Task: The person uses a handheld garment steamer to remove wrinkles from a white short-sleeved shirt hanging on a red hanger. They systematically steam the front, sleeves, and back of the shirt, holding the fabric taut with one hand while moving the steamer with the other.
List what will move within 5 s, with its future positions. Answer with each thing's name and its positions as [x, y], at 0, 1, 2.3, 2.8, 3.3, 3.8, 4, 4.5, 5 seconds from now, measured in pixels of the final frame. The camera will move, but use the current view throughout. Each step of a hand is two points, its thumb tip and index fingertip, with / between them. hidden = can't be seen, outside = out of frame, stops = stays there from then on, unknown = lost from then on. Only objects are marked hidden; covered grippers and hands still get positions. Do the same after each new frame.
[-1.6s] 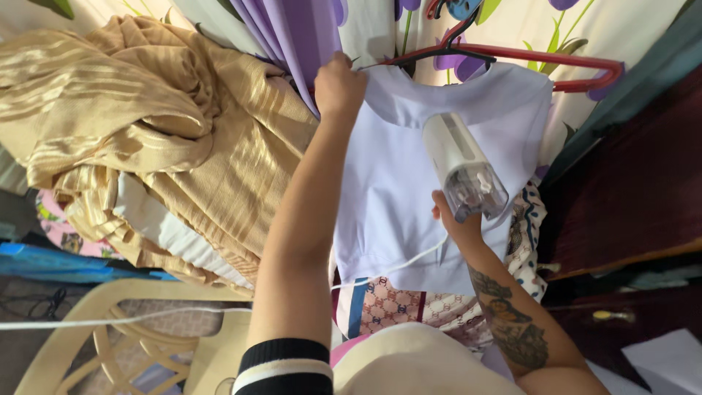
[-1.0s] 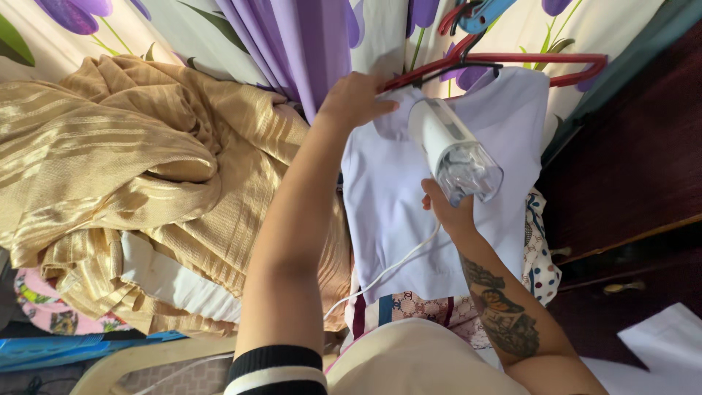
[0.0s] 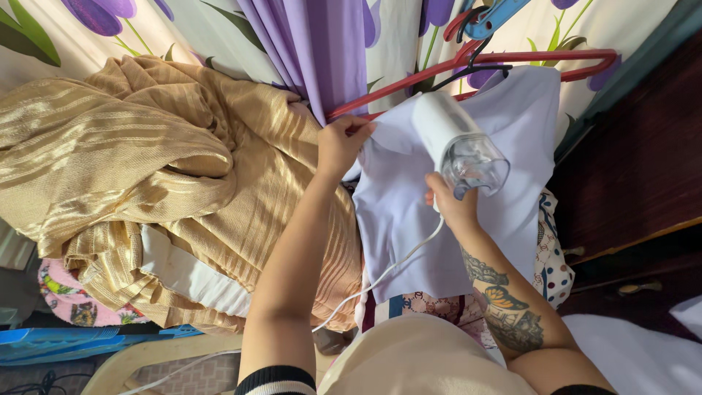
white handheld garment steamer: [457, 145] [422, 165] [469, 133] [538, 109] [532, 145] [476, 166] [458, 199] [445, 199] [419, 187]
white short-sleeved shirt: [450, 189] [466, 177] [460, 174] [459, 173] [446, 181] [433, 179] [431, 176] [435, 170] [454, 169]
left hand: [372, 126]/[367, 123] [367, 130]/[361, 120] [433, 128]/[435, 134] [445, 119]/[441, 131] [442, 169]/[437, 165] [452, 255]/[454, 233] [442, 251]/[450, 239] [443, 245]/[443, 239] [347, 153]/[327, 130]
right hand: [430, 176]/[434, 177] [420, 184]/[417, 181] [460, 163]/[463, 158] [514, 142]/[513, 148] [513, 170]/[512, 175] [467, 197]/[470, 203] [455, 223]/[457, 227] [442, 222]/[444, 224] [417, 217]/[420, 217]

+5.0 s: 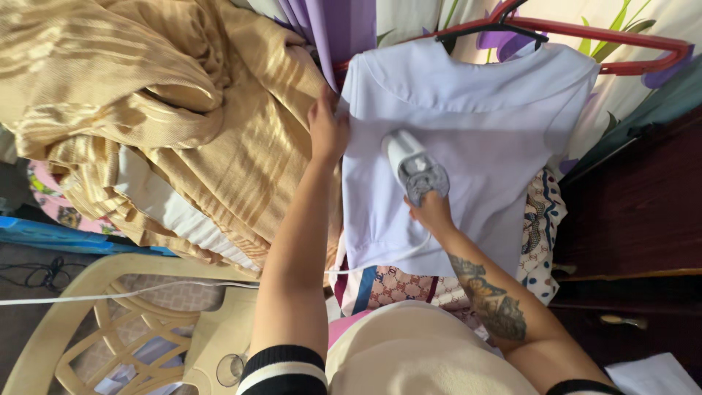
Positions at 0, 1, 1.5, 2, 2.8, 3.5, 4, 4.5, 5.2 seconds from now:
white handheld garment steamer: [415, 168] [380, 124] [385, 118] [374, 133] [376, 163] [320, 140] [364, 149] [405, 146] [428, 197]
white short-sleeved shirt: [452, 156] [432, 156] [431, 158] [436, 154] [435, 160] [436, 157] [436, 157] [440, 154] [436, 144]
left hand: [343, 114]/[326, 84] [259, 125]/[262, 126] [257, 133]/[263, 125] [281, 139]/[284, 130] [287, 163]/[277, 147] [291, 164]/[276, 159] [289, 163]/[275, 158] [283, 160]/[270, 154] [437, 214]/[436, 206]
right hand: [405, 198]/[409, 199] [350, 157]/[354, 161] [359, 152]/[364, 154] [355, 164]/[358, 166] [356, 193]/[361, 196] [307, 174]/[315, 177] [344, 181]/[351, 183] [384, 175]/[387, 179] [440, 230]/[435, 213]

